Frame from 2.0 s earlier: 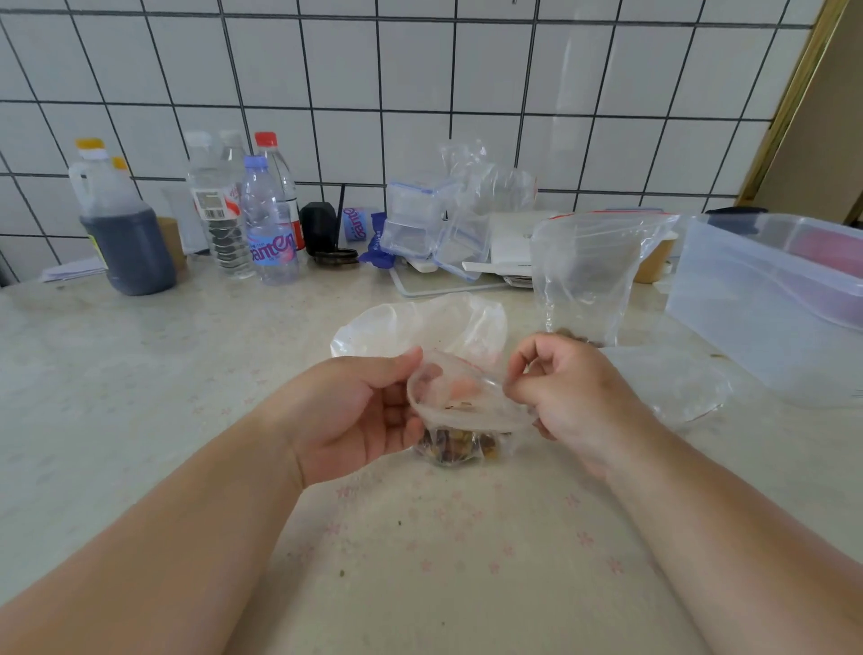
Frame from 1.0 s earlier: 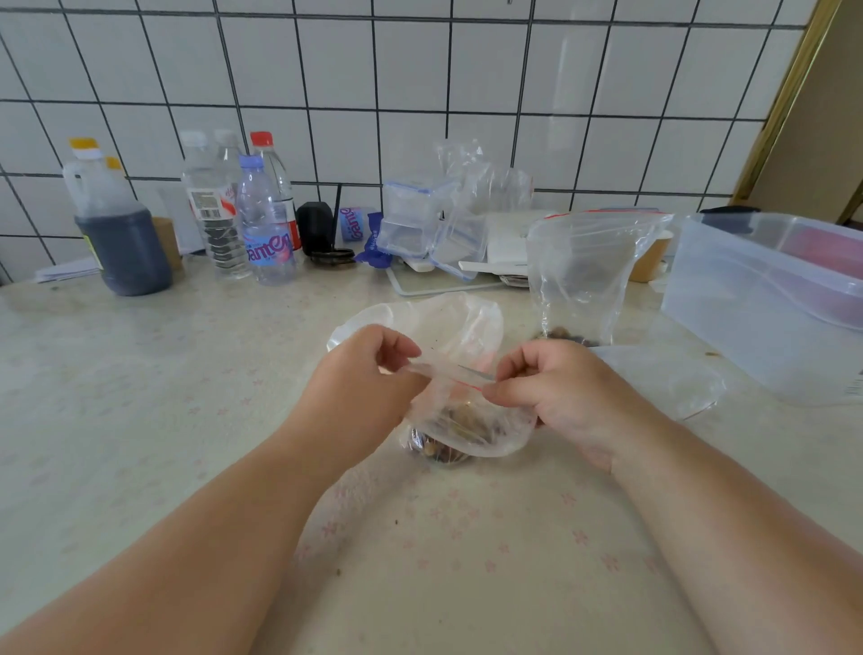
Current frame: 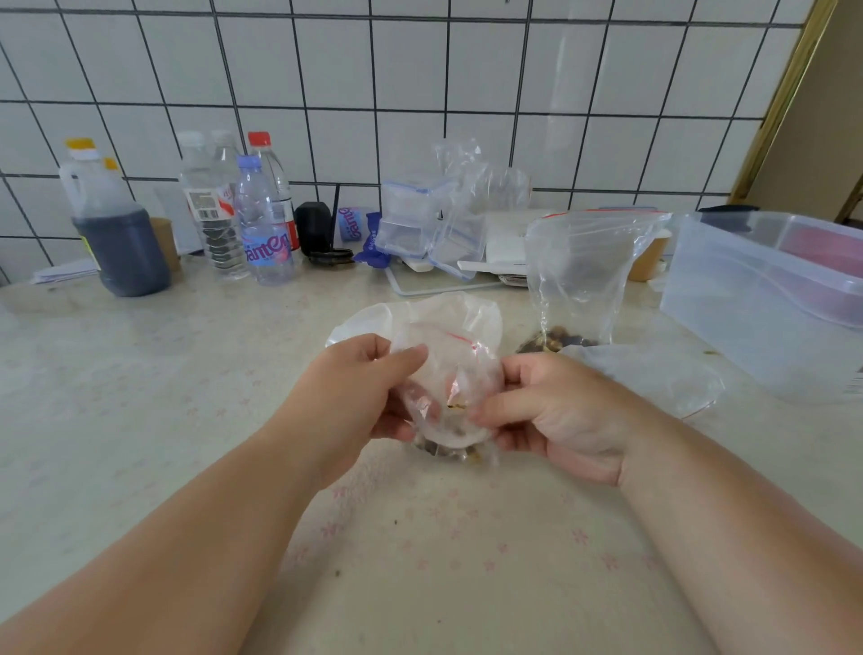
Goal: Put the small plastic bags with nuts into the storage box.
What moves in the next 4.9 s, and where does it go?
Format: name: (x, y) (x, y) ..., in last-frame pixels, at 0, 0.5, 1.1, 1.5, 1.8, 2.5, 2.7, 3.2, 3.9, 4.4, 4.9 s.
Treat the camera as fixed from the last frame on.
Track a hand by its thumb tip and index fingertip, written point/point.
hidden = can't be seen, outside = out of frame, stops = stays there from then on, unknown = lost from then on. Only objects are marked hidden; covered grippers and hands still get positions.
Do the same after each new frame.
small zip bag with nuts: (452, 401) (456, 398) (459, 400) (457, 405) (470, 399) (461, 383) (464, 367) (480, 362) (525, 331) (620, 357) (628, 338)
left hand: (421, 355)/(403, 374) (423, 394)/(403, 390) (422, 353)/(406, 383) (405, 364)/(406, 368) (448, 362)/(452, 374) (395, 331)/(392, 327) (395, 295)/(407, 306) (396, 256)/(397, 265) (445, 226)/(448, 233) (555, 259)/(554, 262) (421, 398)/(428, 398)
right hand: (465, 424)/(458, 403) (481, 377)/(484, 376) (488, 405)/(490, 390) (524, 378)/(532, 374) (501, 363)/(517, 369) (533, 334)/(527, 328) (538, 290)/(533, 297) (580, 262)/(567, 260) (645, 233)/(625, 220) (733, 249)/(705, 253) (603, 425)/(610, 414)

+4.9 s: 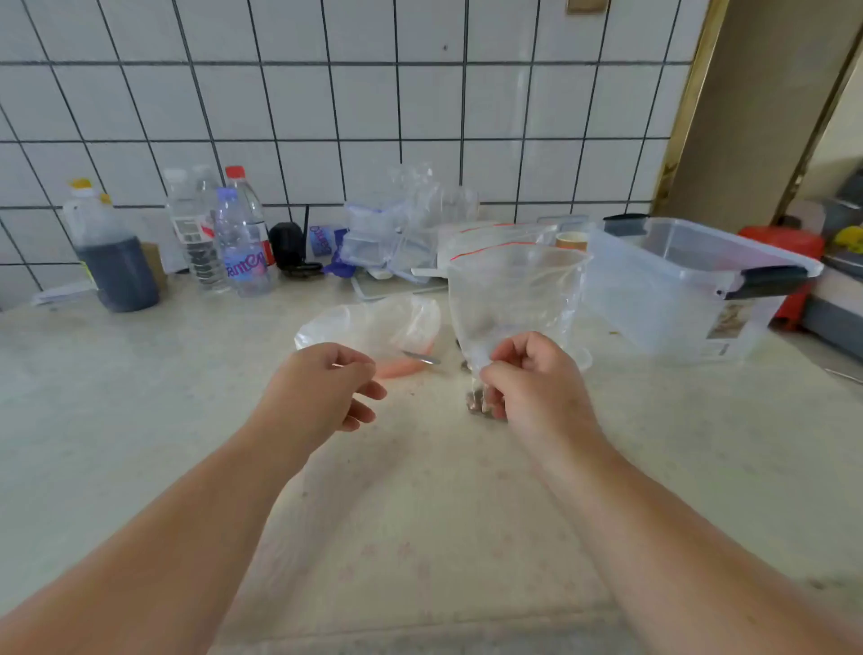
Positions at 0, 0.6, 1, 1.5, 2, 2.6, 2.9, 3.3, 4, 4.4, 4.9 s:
left hand: (365, 369)/(371, 369) (305, 399)/(315, 406) (314, 405)/(326, 406) (447, 397)/(474, 395) (805, 370)/(826, 389) outside outside outside outside outside outside
right hand: (488, 375)/(490, 366) (450, 417)/(444, 413) (455, 419)/(449, 408) (689, 402)/(673, 413) outside outside outside outside outside outside (811, 251)/(815, 256)

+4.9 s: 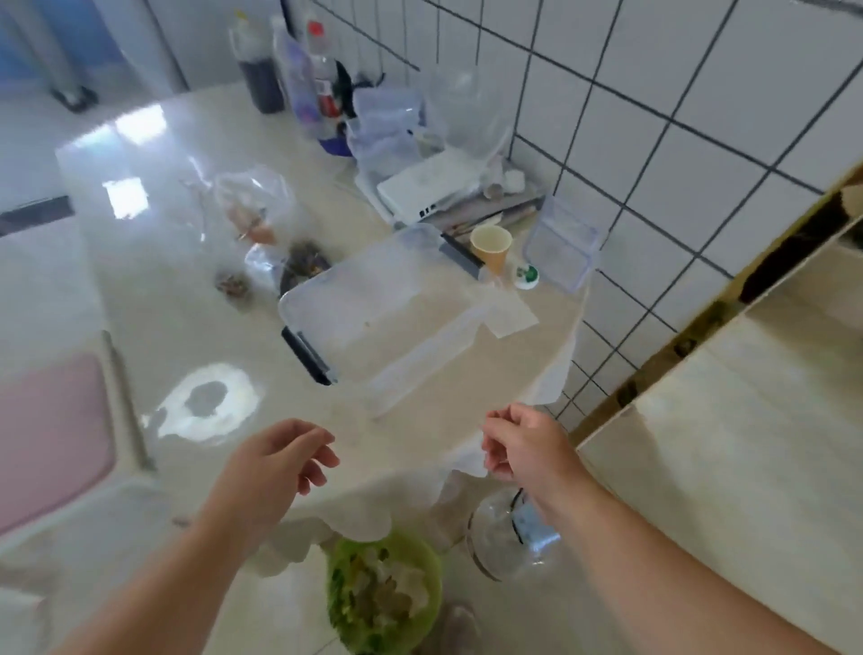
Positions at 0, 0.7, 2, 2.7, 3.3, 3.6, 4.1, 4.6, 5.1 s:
clear storage box with black latches: (384, 317) (394, 314) (64, 434) (143, 337) (220, 310) (260, 296) (292, 278) (319, 283) (297, 261)
left hand: (316, 437)/(334, 446) (211, 496)/(234, 491) outside outside (131, 275)/(134, 282) (166, 255)/(166, 262) (189, 245)/(184, 247) (186, 245)/(183, 250) (164, 223)/(166, 228)
right hand: (481, 423)/(480, 431) (427, 335)/(424, 348) (110, 463)/(113, 475) (167, 370)/(171, 385) (239, 333)/(244, 347) (271, 319)/(278, 329) (314, 291)/(319, 297) (351, 268)/(351, 298) (299, 266)/(299, 265)

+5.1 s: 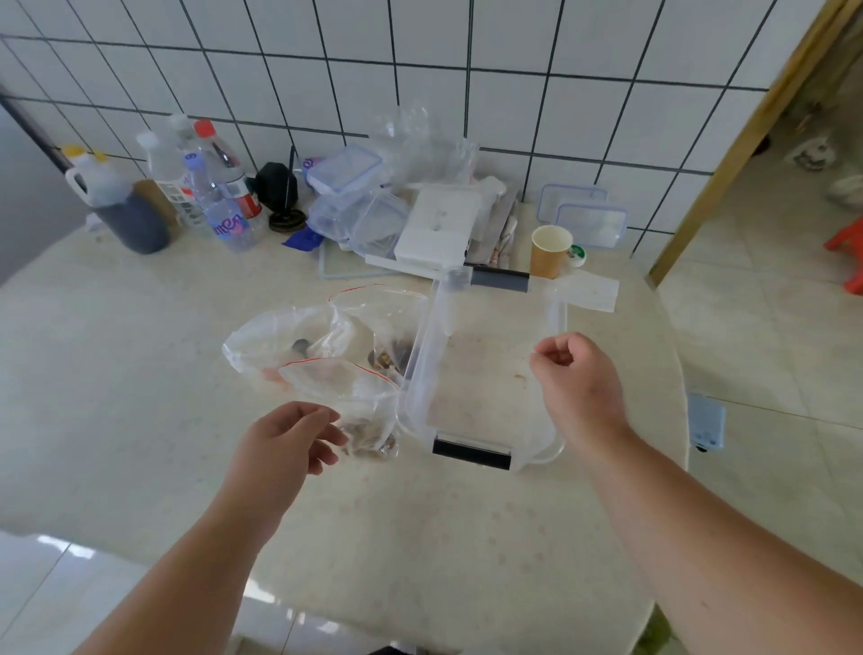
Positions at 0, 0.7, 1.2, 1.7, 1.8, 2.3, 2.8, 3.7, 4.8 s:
left hand: (321, 420)/(339, 422) (303, 359)/(296, 362) (311, 349)/(306, 352) (307, 347)/(303, 350) (311, 351)/(307, 354) (309, 351)/(310, 340) (311, 347)/(311, 341) (307, 355)/(306, 353) (309, 349)/(306, 347)
right hand: (538, 352)/(538, 351) (364, 373)/(361, 369) (344, 379)/(358, 372) (359, 358)/(372, 355) (349, 362)/(367, 357) (331, 350)/(340, 349) (322, 351)/(327, 340) (328, 355)/(331, 357) (352, 354)/(354, 363)

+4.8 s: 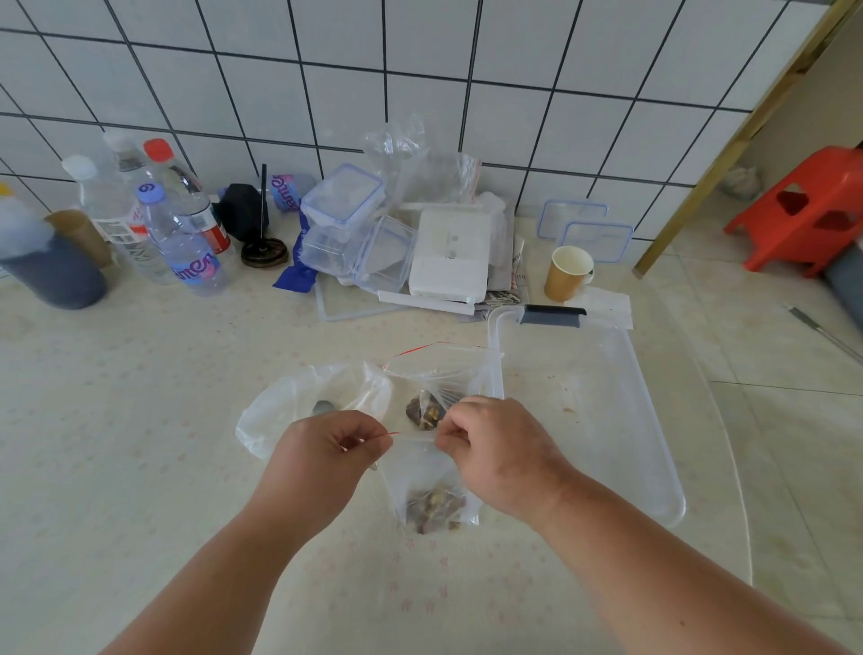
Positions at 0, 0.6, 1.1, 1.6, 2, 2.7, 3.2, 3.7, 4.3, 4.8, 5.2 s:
small zip bag with nuts: (429, 483) (430, 485) (431, 486) (432, 482) (434, 482) (459, 504) (446, 492) (440, 488) (428, 494) (439, 490) (438, 502)
left hand: (386, 437)/(395, 441) (381, 439)/(388, 450) (377, 443)/(385, 450) (376, 440)/(383, 443) (370, 437)/(379, 440) (489, 511)/(477, 492) (425, 451)/(422, 458) (381, 452)/(382, 464) (388, 439)/(388, 457) (381, 443)/(380, 472) (371, 469)/(370, 499)
right hand: (441, 437)/(443, 446) (443, 436)/(460, 450) (453, 439)/(478, 453) (464, 436)/(492, 446) (486, 436)/(500, 445) (473, 449)/(483, 453) (490, 448)/(504, 460) (483, 445)/(492, 455) (416, 447)/(423, 447) (487, 451)/(517, 467) (491, 472)/(523, 491)

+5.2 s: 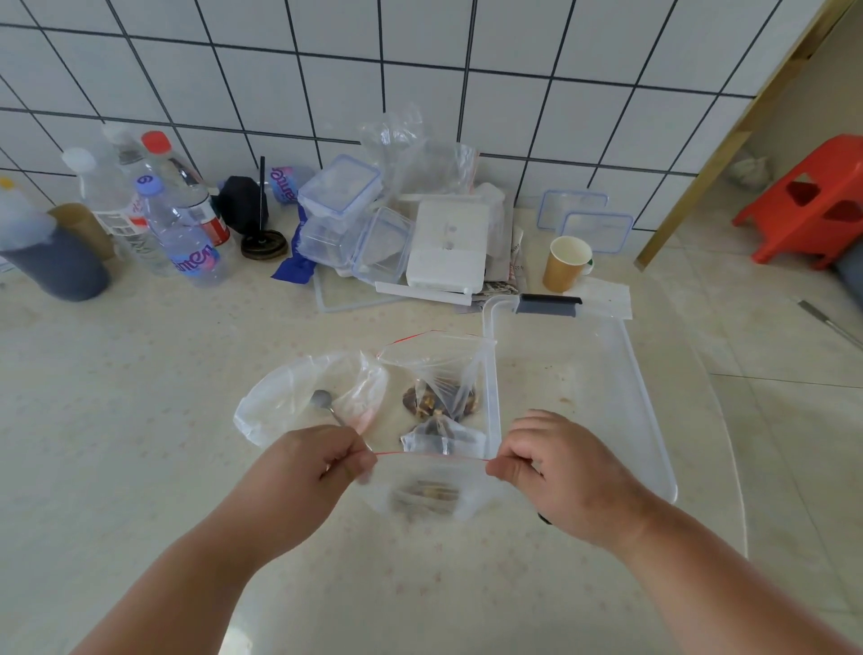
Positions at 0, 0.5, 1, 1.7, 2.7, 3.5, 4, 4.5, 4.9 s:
small zip bag with dark nuts: (442, 436) (442, 436) (425, 432) (427, 432) (422, 412) (418, 426) (400, 429) (366, 430) (376, 428)
left hand: (363, 454)/(362, 483) (376, 429)/(358, 478) (402, 440)/(396, 440) (403, 432)/(415, 425) (417, 391)/(437, 378) (379, 405)/(385, 410) (376, 408)/(382, 416) stops
right hand: (481, 456)/(513, 475) (483, 432)/(507, 464) (456, 406)/(450, 406) (451, 406)/(444, 409) (451, 387)/(440, 407) (462, 412)/(464, 419) (435, 404)/(437, 395) (385, 405)/(388, 410) (403, 407)/(399, 408)

